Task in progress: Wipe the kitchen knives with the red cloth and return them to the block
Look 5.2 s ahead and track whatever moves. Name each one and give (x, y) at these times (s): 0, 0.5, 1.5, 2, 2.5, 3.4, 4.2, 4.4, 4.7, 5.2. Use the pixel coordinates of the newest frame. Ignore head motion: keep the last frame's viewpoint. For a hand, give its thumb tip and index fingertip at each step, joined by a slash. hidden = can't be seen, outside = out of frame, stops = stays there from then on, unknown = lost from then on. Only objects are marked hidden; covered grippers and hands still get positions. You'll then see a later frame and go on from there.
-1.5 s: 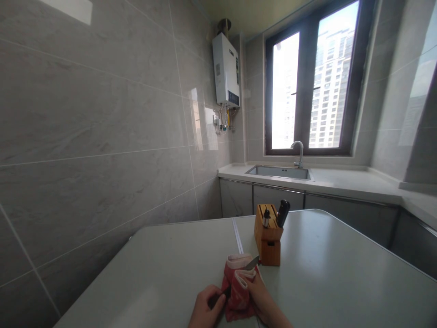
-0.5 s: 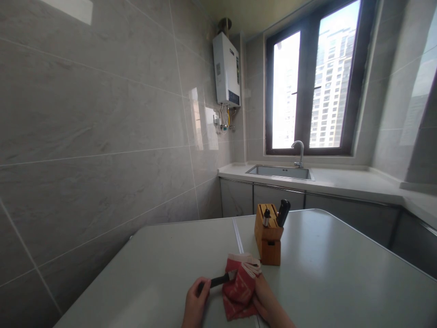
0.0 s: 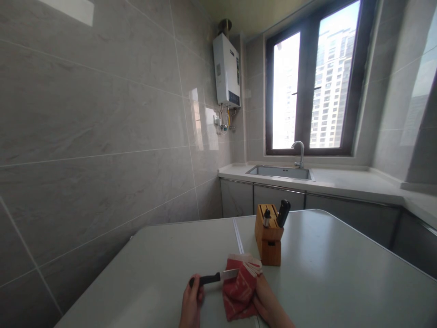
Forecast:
black-handled kitchen knife: (222, 276) (210, 267) (244, 270) (246, 269) (245, 270) (235, 272) (230, 267) (232, 269) (244, 270) (244, 270)
left hand: (200, 275)/(200, 282) (193, 275)/(195, 277) (227, 295)/(226, 301) (229, 299)/(228, 299) (228, 297)/(231, 295) (224, 291)/(225, 299) (221, 287)/(223, 293) (223, 288)/(225, 295) (227, 299)/(228, 299) (227, 300)/(228, 298)
right hand: (248, 266)/(243, 265) (249, 265)/(245, 265) (237, 278)/(236, 277) (239, 274)/(236, 274) unknown

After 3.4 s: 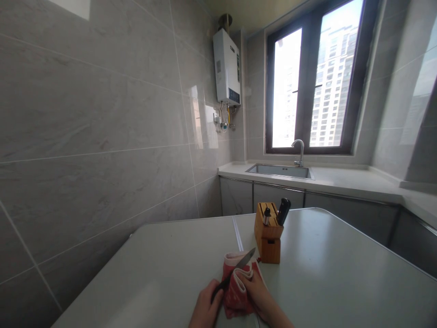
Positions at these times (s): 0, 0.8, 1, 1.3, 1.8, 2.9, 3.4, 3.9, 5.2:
black-handled kitchen knife: (235, 270) (230, 265) (232, 267) (243, 267) (244, 268) (236, 269) (229, 266) (226, 264) (244, 268)
left hand: (223, 289)/(224, 296) (221, 284)/(223, 290) (222, 286)/(225, 292) (227, 296)/(227, 296) (227, 297)/(228, 295) (222, 288)/(224, 295) (219, 285)/(221, 286) (219, 282)/(222, 286) (225, 296)/(227, 292)

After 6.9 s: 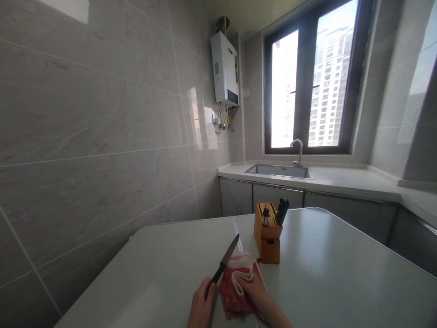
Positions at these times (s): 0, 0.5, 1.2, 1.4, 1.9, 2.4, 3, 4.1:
black-handled kitchen knife: (224, 262) (233, 270) (245, 267) (244, 267) (243, 267) (232, 266) (236, 270) (243, 269)
left hand: (216, 282)/(219, 286) (223, 289)/(226, 294) (226, 294)/(226, 297) (226, 296)/(227, 298) (223, 290)/(224, 299) (219, 285)/(221, 292) (223, 289)/(226, 295) (222, 288)/(223, 299)

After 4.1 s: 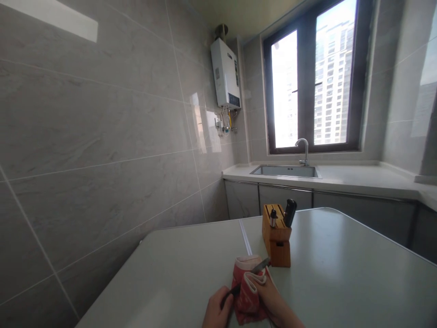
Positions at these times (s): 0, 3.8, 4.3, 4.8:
red cloth with white trim: (248, 292) hidden (251, 276) (248, 288)

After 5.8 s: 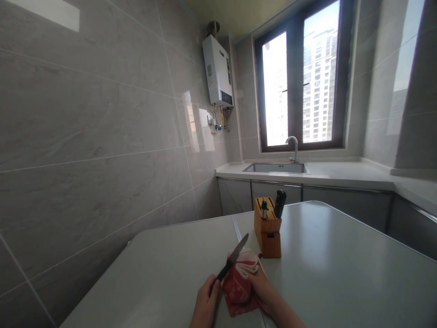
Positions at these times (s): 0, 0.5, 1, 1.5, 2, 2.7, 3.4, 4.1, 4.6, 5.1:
black-handled kitchen knife: (230, 261) (243, 265) (243, 263) (242, 263) (243, 265) (243, 263) (244, 262) (241, 264) stops
left hand: (220, 279)/(224, 285) (230, 289)/(231, 294) (232, 296)/(233, 299) (232, 292)/(234, 300) (226, 284)/(230, 300) (229, 289)/(224, 300) (233, 294)/(225, 301) (232, 294)/(224, 303) (228, 286)/(224, 303) (232, 294)/(223, 303)
right hand: (240, 268)/(236, 262) (238, 270)/(235, 269) (236, 275)/(235, 272) (233, 281)/(235, 276) (232, 285)/(235, 284) (238, 268)/(236, 271) (239, 268)/(238, 267) (238, 273)/(237, 270) (239, 271)/(237, 269) (237, 272)/(236, 267)

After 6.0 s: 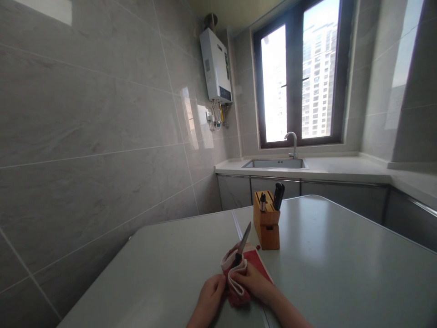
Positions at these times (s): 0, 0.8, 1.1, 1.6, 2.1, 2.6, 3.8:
left hand: (225, 274)/(229, 290) (233, 282)/(225, 289) (222, 271)/(227, 290) (229, 277)/(223, 289) (223, 271)/(227, 289) (229, 278)/(226, 289) (226, 274)/(226, 292)
right hand: (231, 274)/(231, 271) (235, 264)/(236, 260) (235, 265)/(235, 262) stops

